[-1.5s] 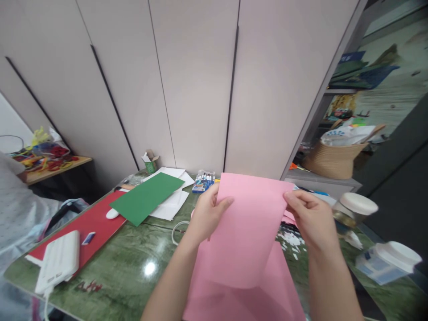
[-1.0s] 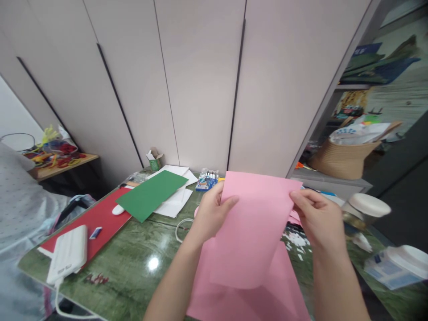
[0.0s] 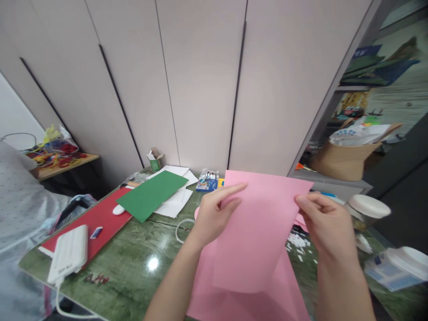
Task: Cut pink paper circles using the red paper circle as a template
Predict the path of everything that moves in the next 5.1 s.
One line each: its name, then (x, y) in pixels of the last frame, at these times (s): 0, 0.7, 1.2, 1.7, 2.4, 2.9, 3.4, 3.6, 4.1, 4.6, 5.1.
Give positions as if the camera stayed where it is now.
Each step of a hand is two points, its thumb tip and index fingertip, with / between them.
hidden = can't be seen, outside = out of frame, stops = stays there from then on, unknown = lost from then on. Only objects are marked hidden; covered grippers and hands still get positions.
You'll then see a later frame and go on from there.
small pink paper sheet: (255, 234) (255, 230) (255, 230) (256, 233) (256, 226) (257, 216) (258, 217) (257, 214) (256, 209) (257, 205) (256, 201)
left hand: (240, 200)/(246, 186) (240, 199)/(244, 183) (240, 203)/(240, 177) (241, 206)/(238, 174) (241, 205)/(239, 178) (242, 210)/(242, 178) (241, 209)/(239, 174) (240, 207)/(238, 175) (241, 210)/(242, 179) (241, 210)/(244, 184) (241, 210)/(242, 177)
right hand: (293, 198)/(297, 203) (295, 198)/(296, 204) (292, 197)/(292, 201) (290, 198)/(293, 206) stops

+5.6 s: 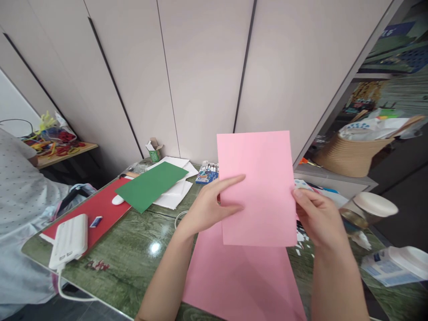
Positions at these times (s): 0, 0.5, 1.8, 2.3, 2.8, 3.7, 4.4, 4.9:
small pink paper sheet: (257, 189) (259, 186) (261, 176) (257, 173) (256, 173) (255, 166) (256, 165) (252, 164)
right hand: (293, 192)/(287, 200) (291, 192)/(286, 198) (291, 190)/(290, 192) (290, 191)/(287, 196) (289, 191)/(284, 196) (288, 193)/(284, 198) (287, 193)/(282, 194) (287, 192)/(285, 197)

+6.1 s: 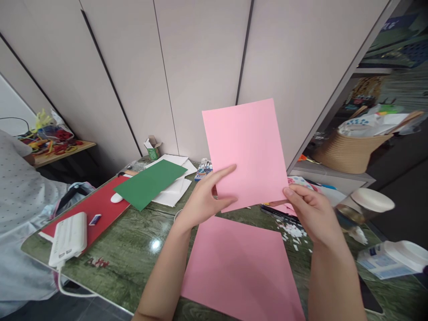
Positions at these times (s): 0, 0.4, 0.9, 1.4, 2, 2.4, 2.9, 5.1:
small pink paper sheet: (246, 156) (247, 154) (263, 176) (249, 191) (254, 213) (258, 223) (259, 224) (253, 201)
left hand: (234, 197)/(236, 167) (234, 196)/(234, 164) (238, 206)/(245, 174) (233, 198)/(241, 173) (236, 205)/(249, 184) (241, 215)/(255, 199) (238, 221)/(259, 209) (238, 196)/(242, 188)
right hand: (284, 191)/(275, 194) (284, 191)/(276, 190) (294, 187)/(285, 198) (286, 190)/(274, 201) (298, 185)/(275, 194) (303, 185)/(288, 202) (307, 185)/(309, 209) (298, 189)/(296, 219)

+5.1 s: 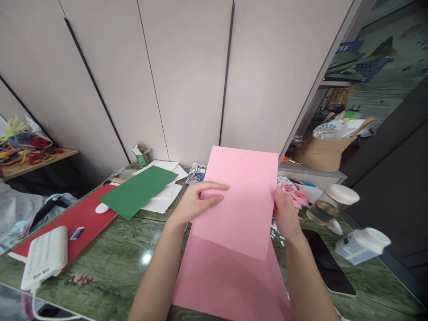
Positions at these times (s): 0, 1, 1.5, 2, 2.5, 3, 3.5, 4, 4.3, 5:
small pink paper sheet: (237, 202) (234, 200) (232, 196) (230, 196) (228, 194) (229, 195) (227, 192) (227, 200) (235, 238) (241, 243)
left hand: (223, 197)/(227, 190) (221, 191)/(223, 182) (218, 188)/(220, 181) (216, 186)/(217, 178) (211, 182)/(213, 177) (210, 182)/(213, 178) (208, 180)/(211, 176) (206, 182)/(201, 167) (217, 191)/(223, 179) (225, 197)/(228, 180)
right hand: (275, 188)/(275, 215) (267, 193)/(275, 215) (264, 193)/(270, 216) (257, 194)/(268, 217) (253, 199)/(263, 223) (253, 202)/(263, 228) (248, 206)/(264, 230) (245, 214)/(250, 234) (243, 218)/(250, 230) (269, 224)/(269, 233)

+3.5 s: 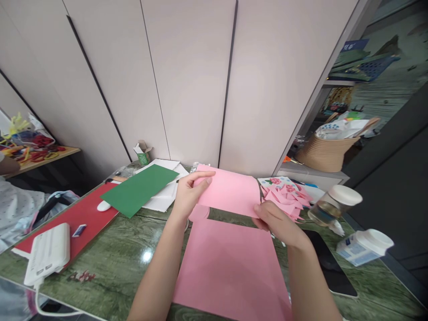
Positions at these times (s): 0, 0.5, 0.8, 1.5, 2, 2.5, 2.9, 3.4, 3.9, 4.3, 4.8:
small pink paper sheet: (229, 191) (228, 200) (237, 237) (243, 242) (230, 232) (240, 237) (247, 233) (235, 215) (233, 226) (231, 234) (239, 239)
left hand: (210, 179)/(213, 175) (208, 181)/(203, 166) (219, 190)/(224, 178) (227, 196)/(230, 179) (228, 199)/(228, 195) (244, 209)/(243, 208) (244, 209)/(239, 207) (232, 188)/(229, 183) (231, 190)/(229, 182) (234, 196)/(233, 190) (238, 196)/(236, 189)
right hand: (250, 206)/(266, 230) (247, 214)/(251, 234) (245, 217)/(252, 230) (272, 224)/(272, 233) (260, 203)/(256, 209) (244, 210)/(244, 211) (244, 206)/(247, 198) (255, 199)/(260, 180) (263, 219)/(263, 215) (266, 236)/(272, 234) (290, 230)/(280, 234)

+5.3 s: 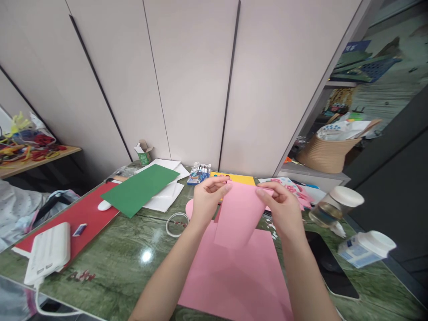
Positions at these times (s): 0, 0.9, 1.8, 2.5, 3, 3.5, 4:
small pink paper sheet: (239, 217) (246, 223) (247, 225) (241, 228) (243, 245) (237, 224) (243, 221)
left hand: (231, 185)/(228, 179) (237, 192)/(234, 187) (237, 193)/(234, 186) (230, 189)/(227, 182) (241, 200)/(240, 193) (229, 185)/(224, 175) (232, 190)/(229, 181)
right hand: (258, 190)/(259, 187) (266, 192)/(266, 193) (267, 194)/(269, 195) (270, 212)/(269, 196) (284, 244)/(285, 236) (269, 194)/(266, 181) (266, 194)/(266, 201)

